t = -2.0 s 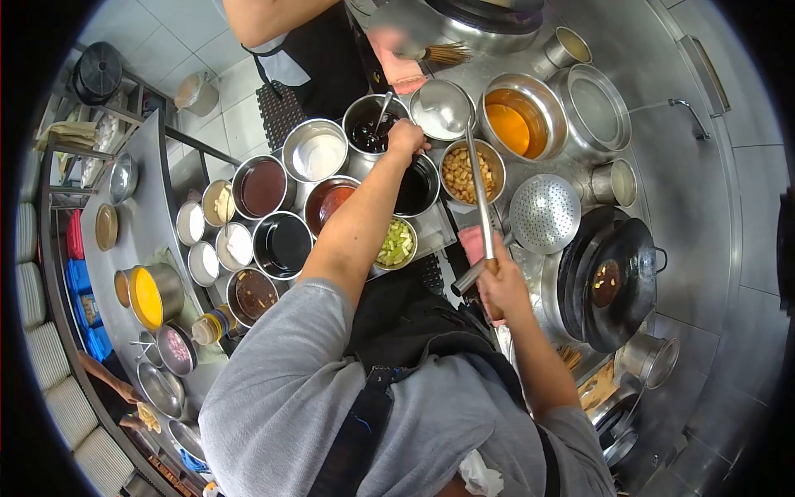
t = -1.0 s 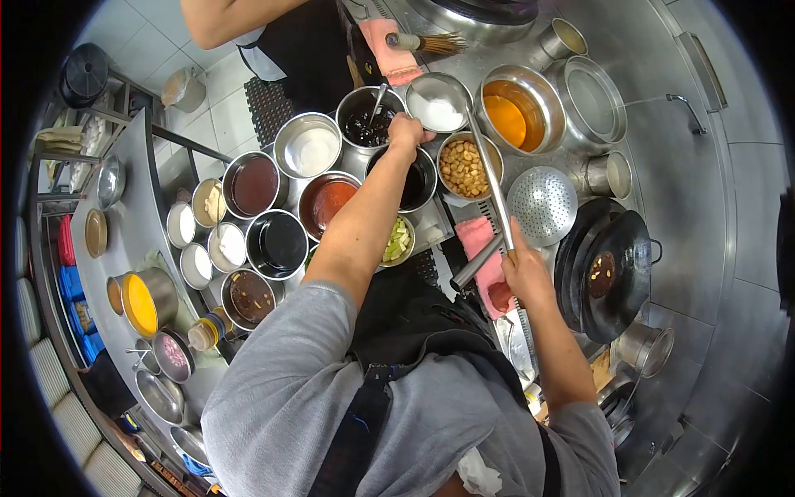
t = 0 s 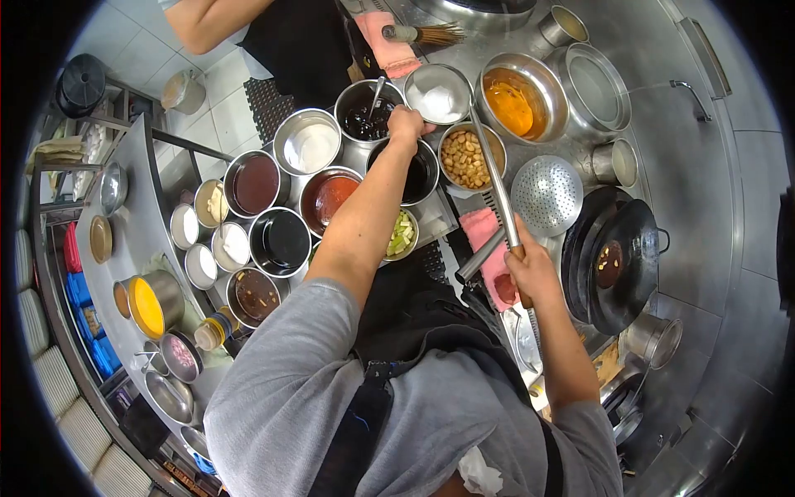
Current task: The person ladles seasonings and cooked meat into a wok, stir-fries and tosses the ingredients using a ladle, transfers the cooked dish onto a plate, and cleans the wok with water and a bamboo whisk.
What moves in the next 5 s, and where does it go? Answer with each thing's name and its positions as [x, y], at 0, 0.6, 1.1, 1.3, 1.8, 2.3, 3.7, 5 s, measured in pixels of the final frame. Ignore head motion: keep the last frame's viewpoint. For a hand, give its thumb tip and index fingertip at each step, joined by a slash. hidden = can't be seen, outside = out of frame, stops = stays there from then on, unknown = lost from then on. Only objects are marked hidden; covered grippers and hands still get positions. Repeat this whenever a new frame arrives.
long steel ladle with wooden grip: [489, 162] [486, 163] [486, 156] [486, 153] [482, 155] [485, 158] [488, 169] [619, 330]
left hand: [415, 113]/[416, 111] [414, 112]/[417, 108] [414, 112]/[417, 108] [414, 112]/[416, 108] [415, 111]/[416, 109] [414, 172]/[409, 165] [427, 245]/[429, 238] [489, 342]/[485, 340]
right hand: [511, 255]/[516, 216] [504, 258]/[510, 221] [509, 251]/[519, 211] [507, 248]/[515, 209] [498, 249]/[505, 213] [504, 261]/[506, 223] [498, 258]/[503, 221] [592, 382]/[605, 368]

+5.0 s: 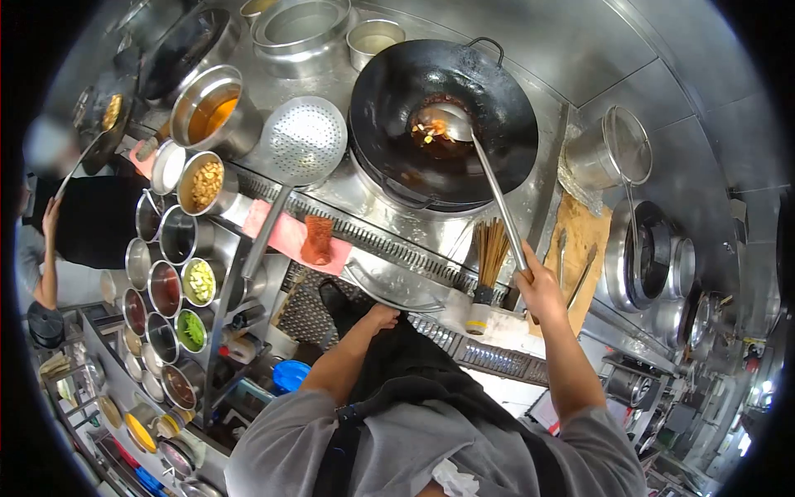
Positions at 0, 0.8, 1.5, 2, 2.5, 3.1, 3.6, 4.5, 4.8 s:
long steel ladle with wooden grip: [491, 178] [498, 174] [489, 205] [487, 187] [485, 172] [486, 191] [510, 173] [500, 161] [496, 176]
small steel bowl: hidden hidden outside outside outside [253, 449] [287, 308] [316, 223] [324, 172]
fried meat pieces: hidden hidden outside outside outside [253, 442] [278, 291] [307, 223] [313, 175]
left hand: [400, 307]/[399, 307] [391, 311]/[386, 306] [271, 448]/[270, 442] outside outside [257, 457]/[249, 456] [256, 316]/[247, 312] [277, 234]/[271, 224] [274, 184]/[268, 171]
right hand: [517, 271]/[524, 238] [517, 259]/[522, 228] [509, 259]/[510, 235] [460, 245]/[459, 229] [491, 218]/[491, 213] [507, 273]/[512, 242] [525, 261]/[528, 227] [506, 246]/[513, 215] [513, 267]/[517, 234]

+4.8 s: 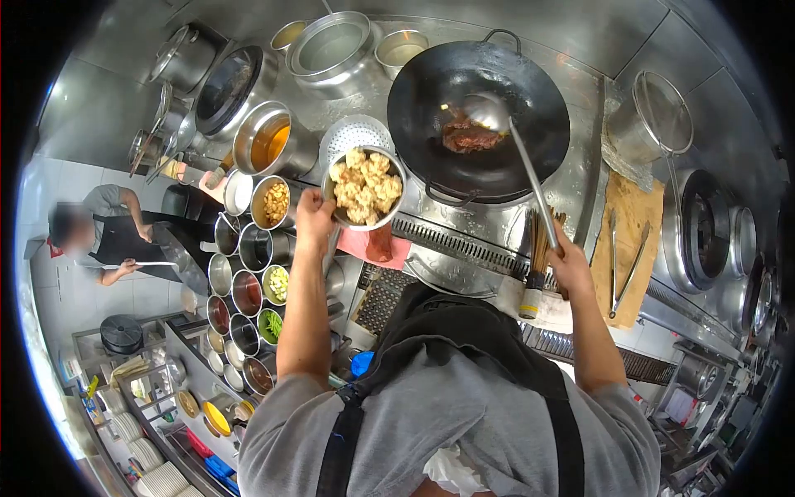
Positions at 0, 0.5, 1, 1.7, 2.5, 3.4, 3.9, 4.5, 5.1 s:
long steel ladle with wooden grip: [528, 165] [548, 177] [559, 214] [567, 192] hidden [467, 247] [545, 223] [503, 138] [544, 208]
small steel bowl: [365, 188] [441, 76] [486, 100] [486, 138] outside outside hidden hidden hidden
reddish-brown cloth: [379, 245] [379, 245] [379, 245] [379, 245] [379, 245] [379, 245] [380, 234] [362, 219] [443, 188]
fried meat pieces: [365, 186] [434, 74] [485, 126] [484, 131] [484, 131] [484, 131] [484, 131] [473, 117] [480, 129]
left hand: [331, 200]/[325, 189] [403, 73]/[400, 72] [455, 93]/[455, 84] [446, 140]/[445, 135] [348, 491]/[345, 490] [312, 444]/[314, 439] [379, 235]/[362, 228] [362, 211]/[372, 201] [452, 183]/[456, 183]
right hand: [553, 252]/[555, 219] [574, 274]/[579, 241] [586, 310]/[592, 281] [586, 298]/[593, 269] [448, 285]/[449, 267] [474, 305]/[492, 273] [580, 318]/[585, 294] [518, 206]/[527, 189] [564, 320]/[572, 293]

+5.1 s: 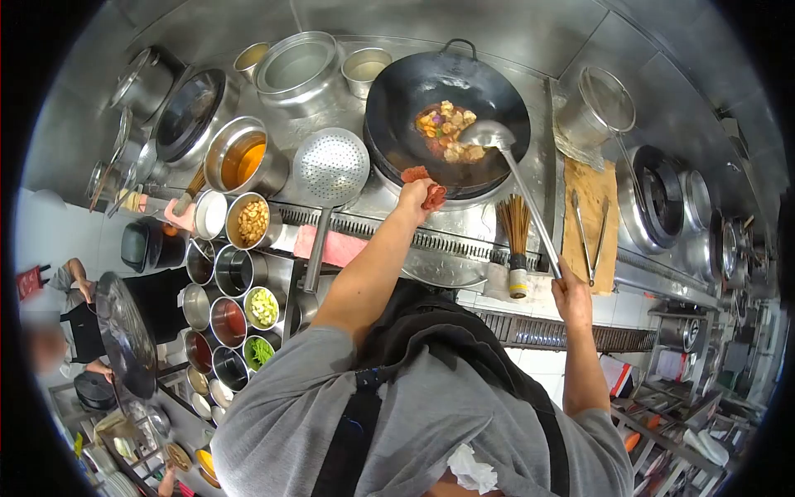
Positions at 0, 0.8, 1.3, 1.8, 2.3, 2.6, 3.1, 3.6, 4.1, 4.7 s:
long steel ladle with wooden grip: [523, 188] [504, 189] [539, 182] [549, 216] [556, 194] [547, 186] [559, 192] [542, 241] [531, 247] [531, 247]
black two-handled wok: [447, 123] [443, 157] [436, 170] [439, 167] [436, 167] [444, 142] [442, 147] [445, 127] stops
reddish-brown cloth: [424, 186] [406, 247] [402, 268] [407, 249] [401, 245] [412, 227] [410, 236] [415, 190] stops
fried meat pieces: [450, 132] [445, 112] [445, 125] [447, 129] [446, 130] [447, 130] [448, 127] stops
left hand: [434, 180]/[437, 180] [411, 240]/[418, 238] [415, 254]/[420, 251] [414, 230]/[418, 230] [403, 232]/[410, 228] [415, 220]/[421, 219] [414, 226]/[418, 222] [420, 180]/[428, 185] stops
right hand: [559, 282]/[561, 256] [532, 291]/[539, 267] [529, 302]/[535, 293] [533, 321]/[538, 326] [535, 309]/[538, 314] [537, 296]/[541, 302] [540, 298]/[545, 304] [532, 307]/[540, 310] [476, 306]/[481, 297] [479, 312]/[480, 303]

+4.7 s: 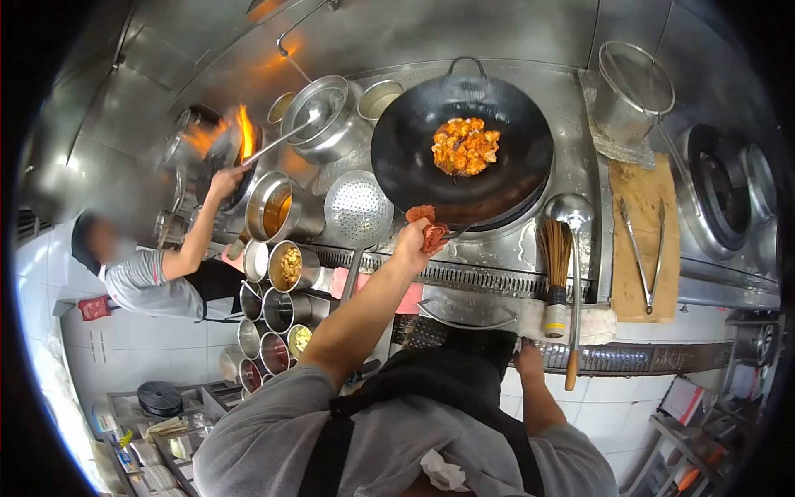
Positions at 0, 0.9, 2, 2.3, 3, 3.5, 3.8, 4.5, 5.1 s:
long steel ladle with wooden grip: [576, 276] [617, 237] [506, 238] [507, 235] [543, 265] [605, 326] [529, 467] outside outside
black two-handled wok: [462, 150] [435, 176] [411, 174] [408, 206] [426, 198] [481, 258] [533, 374] [592, 487] outside
reddish-brown cloth: [427, 229] [409, 244] [400, 237] [384, 298] [402, 270] [428, 376] [446, 406] [543, 459] outside
fried meat pieces: [466, 145] [445, 184] [434, 171] [455, 136] [434, 177] [493, 179] [546, 343] [599, 473] outside
left hand: [428, 218]/[439, 217] [412, 229]/[418, 231] [405, 225]/[406, 234] [394, 286]/[397, 286] [408, 256]/[405, 262] [440, 377]/[431, 353] [451, 406]/[458, 391] [543, 466]/[555, 458] outside
right hand: [522, 349]/[525, 338] [582, 377]/[589, 375] [549, 352]/[556, 322] [534, 364]/[547, 336] [522, 416]/[542, 390] [541, 442]/[573, 419] outside outside outside

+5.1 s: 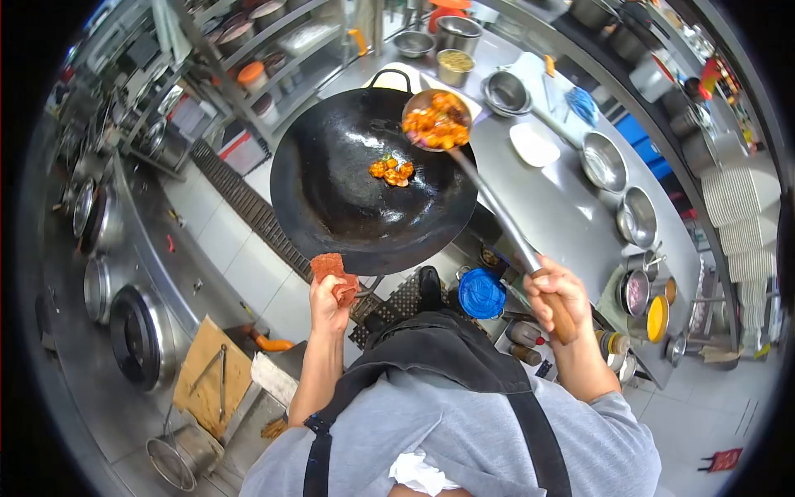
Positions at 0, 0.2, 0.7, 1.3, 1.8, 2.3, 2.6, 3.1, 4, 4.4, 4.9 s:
long steel ladle with wooden grip: [486, 193] [564, 179] [565, 185] [575, 183] [571, 187] [571, 187] [484, 179] [349, 191] [444, 209] [578, 186] [580, 180]
black two-handled wok: [374, 180] [401, 170] [380, 178] [349, 196] [340, 199] [332, 209] [314, 239] [266, 250] [299, 265] [301, 264] [313, 268]
reddish-brown cloth: [334, 277] [353, 265] [341, 276] [319, 291] [312, 292] [311, 297] [312, 321] [293, 316] [302, 328] stops
fried meat pieces: [436, 122] [524, 107] [539, 138] [534, 144] stops
left hand: [339, 276]/[337, 262] [358, 265]/[354, 249] [344, 272]/[342, 260] [320, 288]/[320, 279] [313, 288]/[315, 284] [314, 294]/[315, 284] [309, 311]/[312, 306] [292, 309]/[286, 303] [299, 317]/[300, 313] [294, 312]/[298, 310] [301, 314]/[301, 311]
right hand: [543, 275]/[527, 253] [588, 255]/[580, 236] [561, 243]/[569, 223] [575, 251]/[584, 228] [573, 264]/[581, 239] [566, 243]/[572, 230] [530, 286]/[525, 257] [423, 270]/[412, 231] [510, 292]/[501, 262] [587, 252]/[593, 226] [586, 241]/[592, 217]

